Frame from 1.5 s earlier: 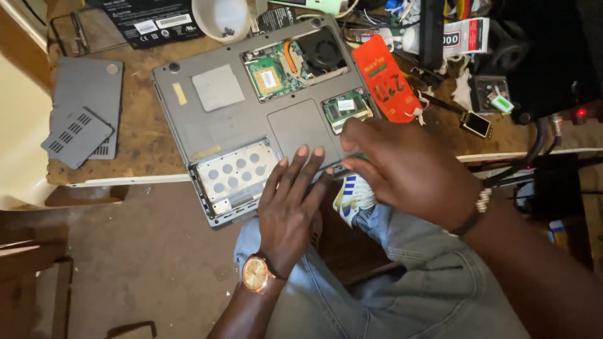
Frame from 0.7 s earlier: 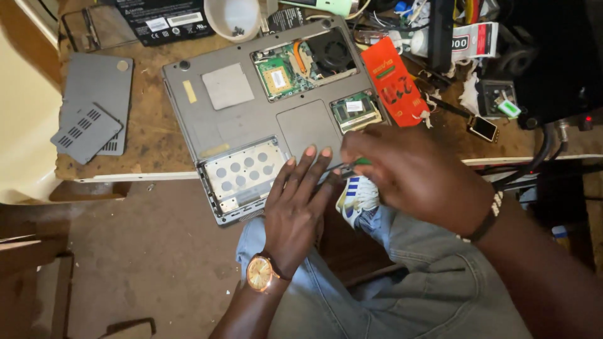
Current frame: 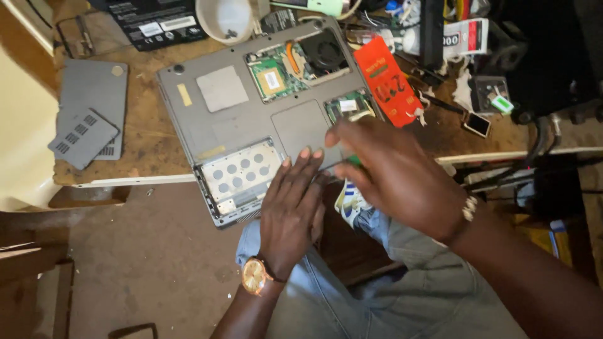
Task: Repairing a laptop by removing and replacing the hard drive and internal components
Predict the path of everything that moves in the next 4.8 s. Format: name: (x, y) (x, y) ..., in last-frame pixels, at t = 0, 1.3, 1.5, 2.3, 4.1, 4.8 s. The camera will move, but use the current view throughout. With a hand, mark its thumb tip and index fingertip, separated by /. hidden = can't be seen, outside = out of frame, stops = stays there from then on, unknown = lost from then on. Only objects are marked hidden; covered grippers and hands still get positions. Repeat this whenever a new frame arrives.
grey laptop with open bottom panels: (272, 120) (273, 116) (274, 119) (274, 121) (305, 145) (312, 149)
green and black screwdriver: (355, 161) hidden hidden hidden hidden (447, 154)
left hand: (314, 192)/(327, 176) (285, 208)/(293, 189) (284, 214)/(292, 189) (287, 212)/(290, 168) (326, 200)/(306, 191) (258, 223)/(235, 206)
right hand: (345, 162)/(339, 151) (346, 163)/(366, 168) (347, 156)/(368, 161) (342, 170)/(330, 160) unknown

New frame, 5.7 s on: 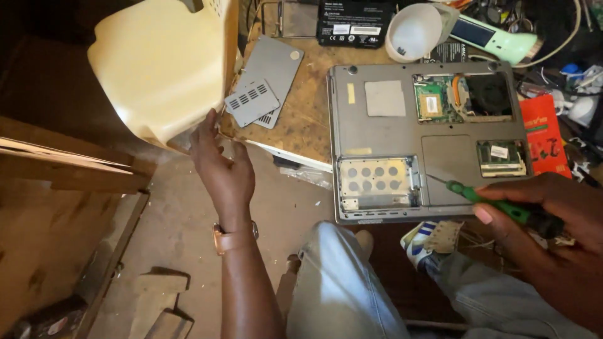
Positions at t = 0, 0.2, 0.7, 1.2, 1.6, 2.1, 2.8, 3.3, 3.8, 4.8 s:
grey laptop with open bottom panels: (424, 141) (424, 141) (432, 147) (426, 162) (413, 158) (428, 150) stops
green and black screwdriver: (499, 203) (496, 201) (601, 184) (490, 119) (421, 78) (437, 180) hidden hidden hidden hidden
white plastic cup of screws: (414, 33) (414, 33) (414, 33) (415, 29) (381, 85) (319, 187) (333, 189) (331, 188) (335, 188) (330, 188)
left hand: (233, 142)/(212, 110) (237, 139)/(213, 109) (361, 157)/(330, 185) (367, 216)/(350, 223) (324, 163)/(311, 103) (311, 204)/(333, 146) (329, 205)/(349, 150) (326, 199)/(351, 153) (331, 200)/(354, 152) (325, 200)/(349, 150)
right hand: (486, 209)/(485, 188) (481, 204)/(480, 181) (552, 173)/(563, 203) (403, 65)/outside (384, 127)/(388, 41) (397, 180)/(377, 150) (383, 248)/(329, 198) (398, 246)/(342, 196) (393, 254)/(348, 204) (376, 248)/(337, 199)

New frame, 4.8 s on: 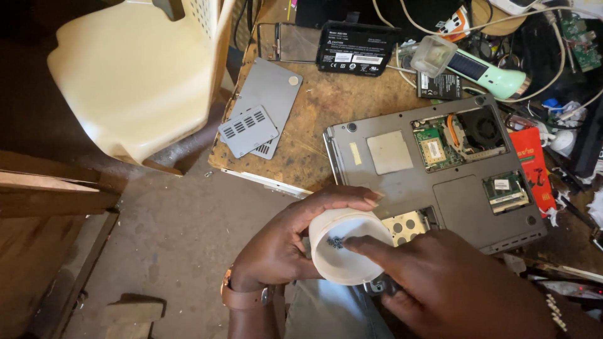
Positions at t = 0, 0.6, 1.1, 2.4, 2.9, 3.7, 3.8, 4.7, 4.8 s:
green and black screwdriver: hidden (386, 278) (388, 277) (399, 259) (481, 215) hidden hidden (405, 253) (401, 250)
white plastic cup of screws: (350, 246) (350, 244) (350, 241) (338, 236) (330, 198) (369, 227) stops
left hand: (351, 268)/(370, 205) (349, 266)/(370, 202) (349, 265)/(369, 200) (344, 265)/(359, 194) (348, 242)/(331, 160) (379, 252)/(382, 187) (382, 255)/(384, 189) (382, 258)/(384, 192) (383, 260)/(384, 192)
right hand: (389, 296)/(346, 245) (388, 290)/(338, 233) (391, 289)/(344, 244) (351, 275)/(360, 279) (419, 219)/(419, 223) (395, 283)/(352, 215) (395, 286)/(354, 218) (376, 255)/(384, 262) (373, 258)/(380, 264)

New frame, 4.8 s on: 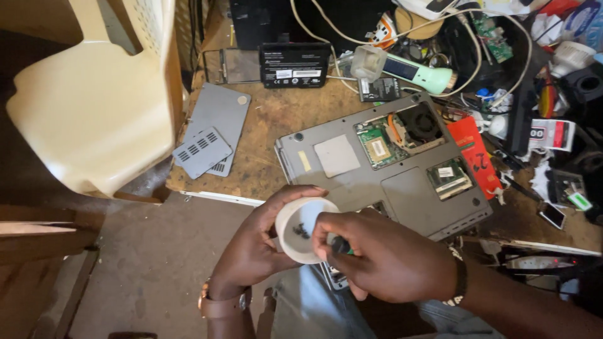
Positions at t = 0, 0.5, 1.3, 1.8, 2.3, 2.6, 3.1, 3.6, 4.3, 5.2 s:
green and black screwdriver: (341, 246) (340, 247) (574, 236) (546, 223) (485, 249) (477, 272) (508, 268) (582, 327) (550, 313) (549, 242)
white plastic cup of screws: (307, 230) (296, 212) (240, 157) (265, 97) (271, 96) stops
left hand: (321, 256)/(321, 193) (307, 248)/(294, 178) (294, 179)/(242, 142) (310, 119)/(273, 73) (438, 272)/(435, 251) (443, 285)/(440, 277) (446, 285)/(445, 279) (451, 295)/(456, 296) (449, 300)/(454, 296) (447, 289)/(444, 262)
right hand: (316, 256)/(324, 261) (321, 242)/(322, 241) (532, 225)/(508, 227) (518, 218)/(505, 215) (451, 258)/(447, 236) (433, 281)/(428, 260) (481, 266)/(462, 256) outside/(539, 305) (574, 316)/(522, 300) (555, 237)/(533, 234)

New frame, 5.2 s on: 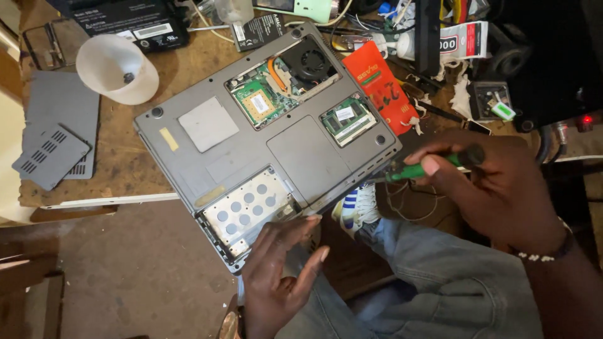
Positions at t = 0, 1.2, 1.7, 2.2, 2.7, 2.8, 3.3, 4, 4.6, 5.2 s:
green and black screwdriver: (422, 168) (402, 173) (401, 184) (410, 171) (388, 175) (388, 176) (383, 176) (382, 182) (380, 187) (393, 186)
left hand: (325, 245)/(314, 218) (324, 244)/(312, 216) (323, 244)/(313, 215) (325, 242)/(320, 212) (319, 246)/(321, 222) (319, 246)/(320, 220) (317, 242)/(321, 215) (315, 237)/(317, 214) stops
right hand: (424, 161)/(409, 162) (393, 174)/(396, 171) (384, 190)/(386, 184) (394, 177)/(401, 170) (414, 193)/(395, 182) (408, 191)/(386, 181) (400, 206)/(394, 198) (395, 208)/(378, 188) (378, 209)/(371, 183) (392, 201)/(380, 173)

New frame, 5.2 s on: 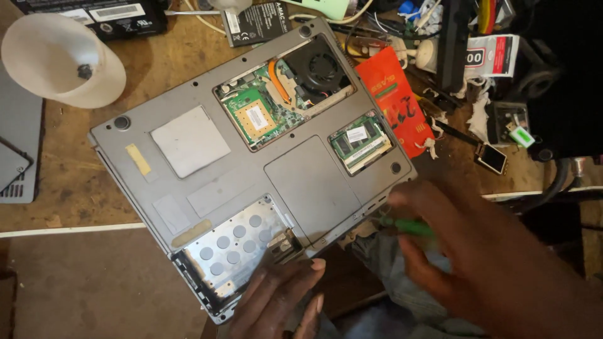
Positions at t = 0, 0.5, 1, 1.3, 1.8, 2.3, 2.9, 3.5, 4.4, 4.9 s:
grey laptop with open bottom panels: (255, 164) (253, 163) (253, 165) (248, 160) (240, 168) (247, 161) (252, 171) (261, 165) (265, 165) (270, 167)
green and black screwdriver: (413, 228) (425, 229) (437, 231) (436, 226) (434, 218) (461, 227) (447, 257) (416, 216) (409, 232) (409, 236)
left hand: (318, 292)/(323, 265) (317, 292)/(320, 266) (310, 297)/(317, 268) (290, 276)/(298, 253) (258, 277)/(291, 267) (310, 291)/(309, 266) (298, 293)/(306, 284) (304, 288)/(310, 268) (304, 284)/(314, 274) (309, 286)/(319, 274)
right hand: (410, 245)/(398, 212) (409, 245)/(396, 227) (410, 232)/(403, 205) (413, 232)/(400, 201) (410, 218)/(403, 189) (425, 225)/(409, 187) (399, 257)/(386, 221) (402, 226)/(400, 199) (390, 247)/(404, 217) (391, 230)/(407, 215)

